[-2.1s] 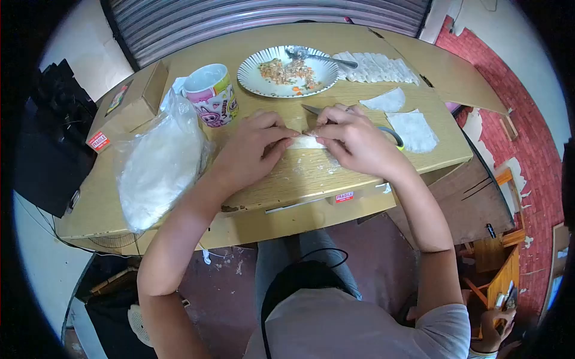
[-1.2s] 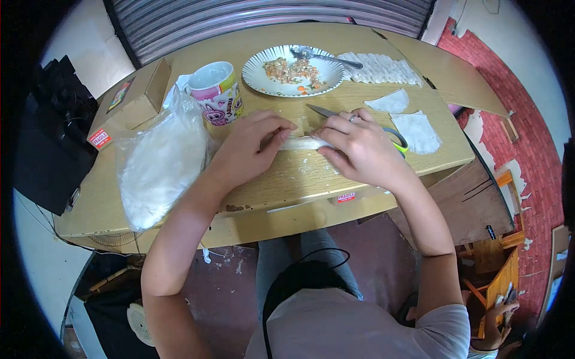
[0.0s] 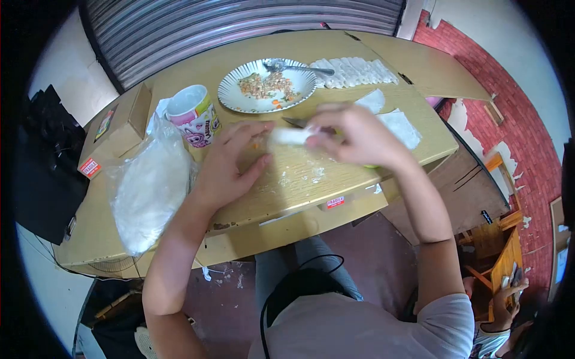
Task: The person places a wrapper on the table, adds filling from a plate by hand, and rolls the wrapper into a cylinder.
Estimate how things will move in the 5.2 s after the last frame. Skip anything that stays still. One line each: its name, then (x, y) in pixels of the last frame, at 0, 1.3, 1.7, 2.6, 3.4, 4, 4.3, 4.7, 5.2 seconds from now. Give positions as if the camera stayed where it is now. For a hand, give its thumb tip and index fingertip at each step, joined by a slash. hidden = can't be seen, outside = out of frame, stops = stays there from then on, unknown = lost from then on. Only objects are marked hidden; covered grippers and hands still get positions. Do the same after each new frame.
rolled white spring roll: (293, 136) (315, 66) (315, 67) (315, 67) (314, 67) (315, 67) hidden hidden hidden
square white wrapper sheet: (403, 128) (403, 128) (403, 128) (403, 128) (403, 128) (403, 128) (403, 128) (403, 128) (393, 135)
left hand: (266, 157)/(271, 131) (264, 165)/(271, 145) (265, 166)/(272, 146) (264, 165)/(270, 149) (263, 166)/(270, 150) (263, 161)/(269, 146) (258, 149)/(263, 136) (253, 143)/(256, 136) (254, 145)/(257, 133)
right hand: (313, 148)/(312, 140) (312, 69)/(323, 71) (314, 68)/(325, 70) (312, 69)/(321, 68) (305, 65)/(320, 71) (307, 65)/(314, 63) (338, 72)/(335, 70) (396, 113)/(396, 107) (398, 123)/(403, 114)

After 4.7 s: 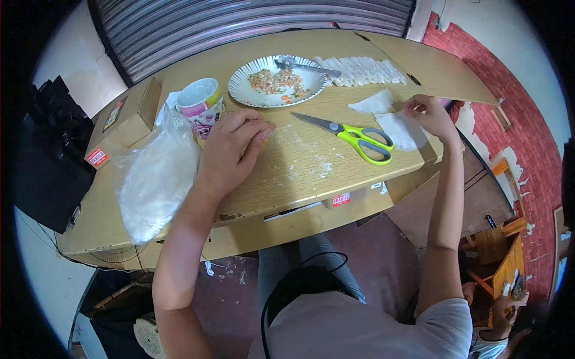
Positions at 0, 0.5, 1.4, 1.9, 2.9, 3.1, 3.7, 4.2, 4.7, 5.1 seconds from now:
square white wrapper sheet: (400, 131) (400, 131) (282, 169) stops
triangular white wrapper piece: (374, 103) (374, 103) (374, 103) (374, 103) (366, 105) (372, 96) (304, 175) (268, 145) (284, 178) (284, 181)
left hand: (263, 136)/(265, 129) (263, 138)/(267, 126) (257, 168)/(253, 138) (251, 165)/(251, 151) (243, 157)/(236, 145) (242, 156)/(236, 144) (274, 144)/(269, 123) (234, 147)/(228, 140) (240, 189)/(242, 180) (239, 198)/(246, 196)
right hand: (403, 112)/(404, 107) (405, 123)/(411, 114) (287, 145)/(287, 136) (289, 155)/(290, 136) (371, 112)/(367, 98) (371, 103)/(374, 91) (281, 161)/(278, 141) (308, 133)/(309, 128) (320, 169)/(320, 164) (325, 189)/(323, 184)

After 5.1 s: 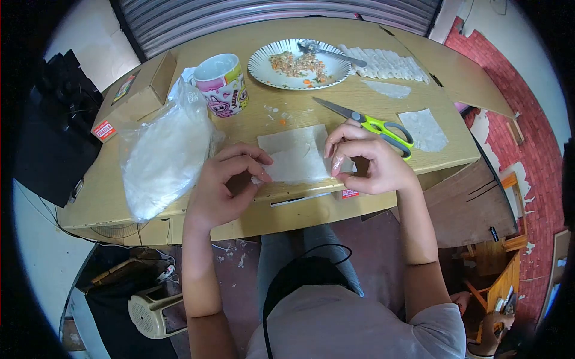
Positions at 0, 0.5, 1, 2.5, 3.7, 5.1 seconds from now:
triangular white wrapper piece: (303, 167) (303, 170) (303, 171) (316, 168) stops
left hand: (252, 181)/(260, 179) (253, 189)/(263, 185) (244, 189)/(262, 184) (276, 186)/(292, 176) (277, 189)/(292, 177) (271, 187)/(291, 176)
right hand: (342, 180)/(342, 175) (345, 179)/(343, 174) (345, 179)/(343, 174) (320, 62)/(310, 56) (297, 70)/(282, 67) (303, 85)/(288, 84)

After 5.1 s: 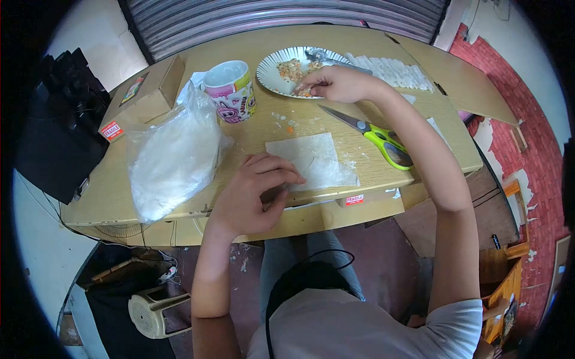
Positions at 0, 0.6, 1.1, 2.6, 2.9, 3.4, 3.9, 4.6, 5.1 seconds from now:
portion of minced filling: (305, 92) (305, 94) (309, 93) (302, 174) (301, 173) (294, 176) (301, 171) (296, 176) (309, 173)
left hand: (278, 193)/(299, 183) (279, 195)/(299, 182) (280, 193)/(297, 182) (268, 174)/(280, 156) (272, 176)/(281, 161) (275, 179)/(280, 163) (287, 185)/(284, 170) (288, 187)/(288, 170) (284, 184)/(282, 171)
right hand: (311, 93)/(296, 91) (307, 98)/(298, 96) (309, 98)/(300, 95) (320, 173)/(313, 170) (317, 175)/(309, 161) (308, 174)/(303, 163) (315, 178)/(312, 162) (315, 182)/(308, 169) (302, 187)/(297, 169)

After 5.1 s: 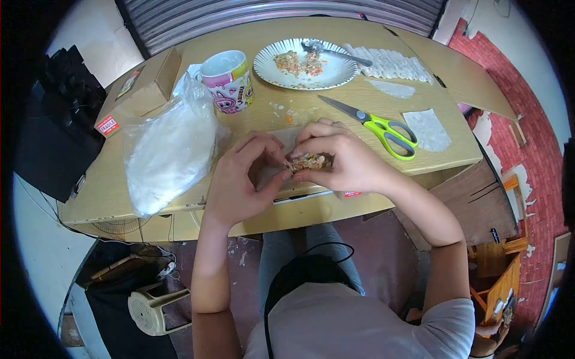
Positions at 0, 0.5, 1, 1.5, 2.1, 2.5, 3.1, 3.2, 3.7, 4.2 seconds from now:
right hand: (301, 177)/(296, 159) (304, 175)/(308, 160) (317, 172)/(313, 157) (328, 163)/(326, 158) (326, 169)/(324, 154) (333, 169)/(328, 154) (333, 169)/(314, 157) (332, 171)/(317, 158) (328, 107)/(321, 99) (320, 81)/(309, 76)

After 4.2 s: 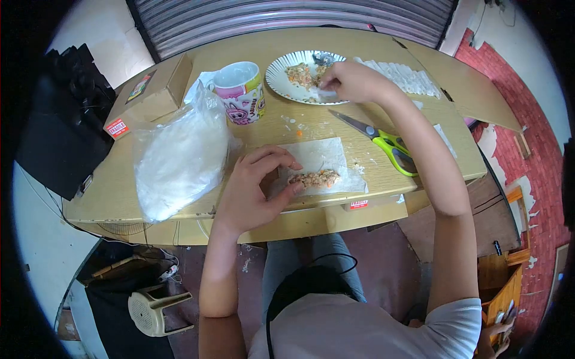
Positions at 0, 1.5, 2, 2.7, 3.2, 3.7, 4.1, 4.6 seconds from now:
right hand: (331, 96)/(320, 90) (326, 99)/(308, 96) (337, 104)/(323, 103) (347, 179)/(339, 173) (349, 178)/(345, 174) (349, 180)/(349, 173) (346, 172)/(346, 164) (340, 185)/(338, 177)

